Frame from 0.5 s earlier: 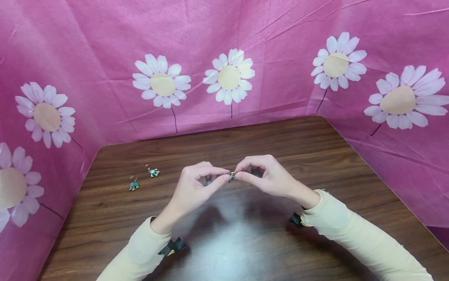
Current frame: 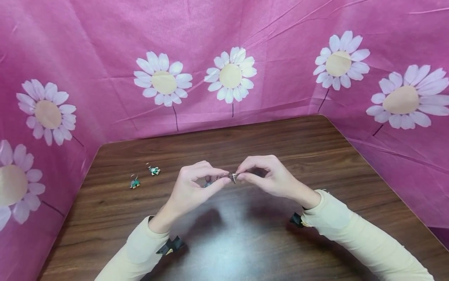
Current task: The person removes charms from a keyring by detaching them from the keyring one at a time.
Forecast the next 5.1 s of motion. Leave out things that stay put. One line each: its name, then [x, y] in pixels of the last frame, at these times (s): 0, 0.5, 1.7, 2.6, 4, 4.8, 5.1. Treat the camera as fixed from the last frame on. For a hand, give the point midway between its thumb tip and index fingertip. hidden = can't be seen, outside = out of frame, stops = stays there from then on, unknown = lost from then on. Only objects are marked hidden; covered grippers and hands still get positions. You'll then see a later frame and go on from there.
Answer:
blue charm with keyring: [208, 183] [209, 183] [216, 197] [217, 196] [223, 197] [231, 191] [234, 189]
right hand: [243, 180] [241, 182] [243, 182] [238, 178] [240, 171] [240, 176] [240, 178]

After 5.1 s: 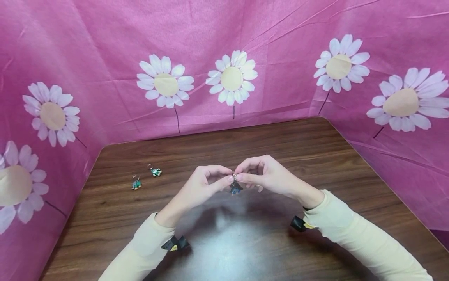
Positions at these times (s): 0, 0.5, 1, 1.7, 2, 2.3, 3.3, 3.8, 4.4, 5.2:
blue charm with keyring: [235, 190] [231, 188] [233, 190] [224, 194] [224, 193] [225, 193] [227, 192] [225, 196] [224, 194] [223, 191]
pink figure charm: [260, 187] [264, 187] [255, 177] [264, 191] hidden hidden [265, 163] stops
silver key: [237, 186] [233, 182] [233, 186] [231, 187] [230, 183] [231, 187] [228, 187] [228, 191] [226, 189] [226, 186]
left hand: [238, 179] [235, 186] [238, 186] [235, 185] [233, 180] [235, 184] [232, 185] [230, 189] [228, 187] [228, 182]
right hand: [240, 179] [241, 179] [240, 186] [239, 180] [243, 180] [242, 180] [260, 149] [262, 150] [264, 153] [262, 148]

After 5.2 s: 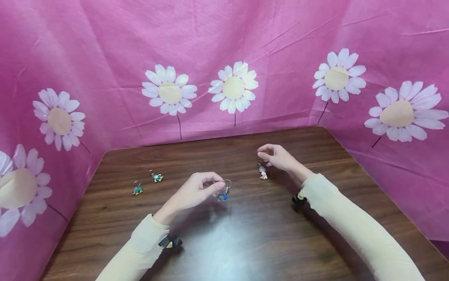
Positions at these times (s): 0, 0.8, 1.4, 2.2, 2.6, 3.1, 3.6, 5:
silver key: [227, 191] [228, 187] [236, 189] [238, 189] [240, 187] [237, 192] [244, 195] [231, 189]
right hand: [262, 155] [233, 179] [235, 181] [235, 178] [236, 179] [234, 181] [239, 191] [236, 183]

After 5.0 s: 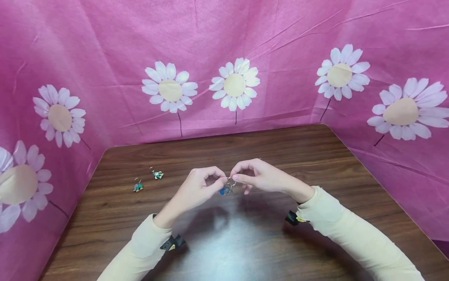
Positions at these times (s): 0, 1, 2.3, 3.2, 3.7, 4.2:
blue charm with keyring: [223, 190] [230, 190] [229, 191] [181, 179] [182, 173] [182, 173]
silver key: [231, 187] [232, 182] [230, 183] [272, 168] [276, 168] [276, 167]
left hand: [230, 183] [230, 184] [229, 182] [186, 167] [183, 167] [181, 166]
right hand: [236, 181] [236, 174] [236, 177] [275, 158] [279, 161] [279, 159]

